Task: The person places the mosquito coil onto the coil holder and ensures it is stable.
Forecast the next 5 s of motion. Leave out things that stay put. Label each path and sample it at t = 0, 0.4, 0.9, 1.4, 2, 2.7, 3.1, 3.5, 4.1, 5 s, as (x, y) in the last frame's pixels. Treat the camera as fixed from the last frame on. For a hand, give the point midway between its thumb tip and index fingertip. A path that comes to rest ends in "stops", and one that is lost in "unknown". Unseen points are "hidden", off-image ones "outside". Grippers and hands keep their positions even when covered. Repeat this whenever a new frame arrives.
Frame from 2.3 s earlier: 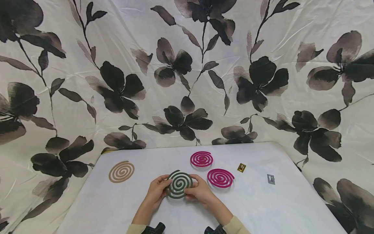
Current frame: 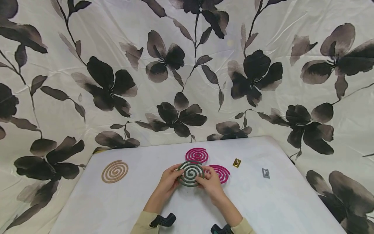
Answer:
green spiral mosquito coil: (191, 174) (194, 172) (197, 169) (198, 165) (202, 154) (217, 140) (225, 138) (229, 139) (233, 144) (235, 150)
left hand: (178, 167) (182, 165) (185, 164) (187, 160) (191, 149) (206, 136) (215, 135) (218, 136) (223, 141) (225, 146)
right hand: (193, 171) (194, 171) (196, 170) (198, 165) (202, 156) (216, 140) (224, 138) (228, 138) (231, 145) (231, 151)

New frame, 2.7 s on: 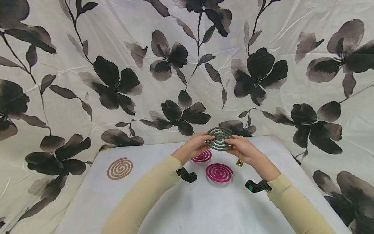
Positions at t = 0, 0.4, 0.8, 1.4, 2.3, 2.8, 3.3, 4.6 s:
green spiral mosquito coil: (220, 138) (228, 137) (232, 137) (236, 143) (238, 149) (239, 152) (239, 153) (241, 158)
left hand: (209, 135) (218, 134) (222, 135) (226, 140) (228, 145) (229, 147) (229, 150) (230, 155)
right hand: (219, 139) (227, 137) (231, 137) (234, 144) (234, 150) (235, 152) (235, 153) (236, 157)

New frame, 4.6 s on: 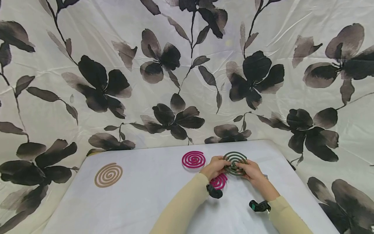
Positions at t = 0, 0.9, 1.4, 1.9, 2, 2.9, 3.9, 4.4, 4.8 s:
left hand: (225, 160) (225, 161) (225, 161) (225, 162) (225, 162) (225, 163) (225, 162) (220, 162) (215, 161)

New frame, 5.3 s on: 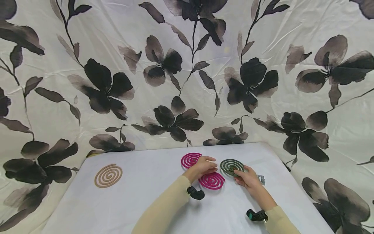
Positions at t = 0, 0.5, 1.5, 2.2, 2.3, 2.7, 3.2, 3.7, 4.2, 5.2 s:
left hand: (211, 162) (205, 163) (185, 174) (166, 185) (163, 186) (149, 191) (127, 196) (106, 197) (91, 195) (99, 187)
right hand: (234, 167) (234, 174) (223, 184) (206, 188) (203, 189) (197, 192) (188, 192) (177, 193) (171, 196) (157, 197)

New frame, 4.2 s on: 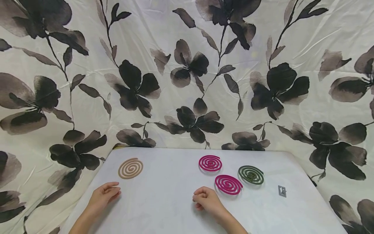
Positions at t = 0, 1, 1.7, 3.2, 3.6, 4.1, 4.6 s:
tan spiral mosquito coil: (130, 168) (130, 168) (132, 168) (135, 172) (139, 176) (141, 178) (141, 179)
left hand: (115, 184) (123, 178) (126, 176) (133, 180) (137, 184) (139, 186) (131, 177)
right hand: (188, 194) (175, 193) (170, 191) (163, 192) (161, 192) (157, 190) (152, 185)

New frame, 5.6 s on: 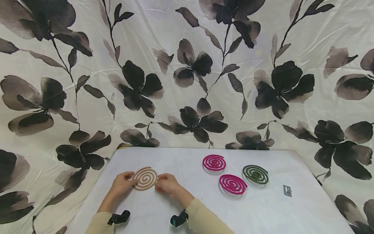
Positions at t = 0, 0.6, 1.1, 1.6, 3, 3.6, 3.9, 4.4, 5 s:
tan spiral mosquito coil: (145, 179) (144, 178) (143, 179) (147, 181) (157, 181) (165, 182) (167, 182) (172, 180) (179, 182)
left hand: (131, 176) (132, 176) (131, 176) (134, 175) (146, 178) (153, 177) (155, 177) (161, 176) (168, 176)
right hand: (151, 179) (150, 180) (151, 179) (152, 178) (161, 178) (166, 178) (169, 178) (174, 176) (180, 179)

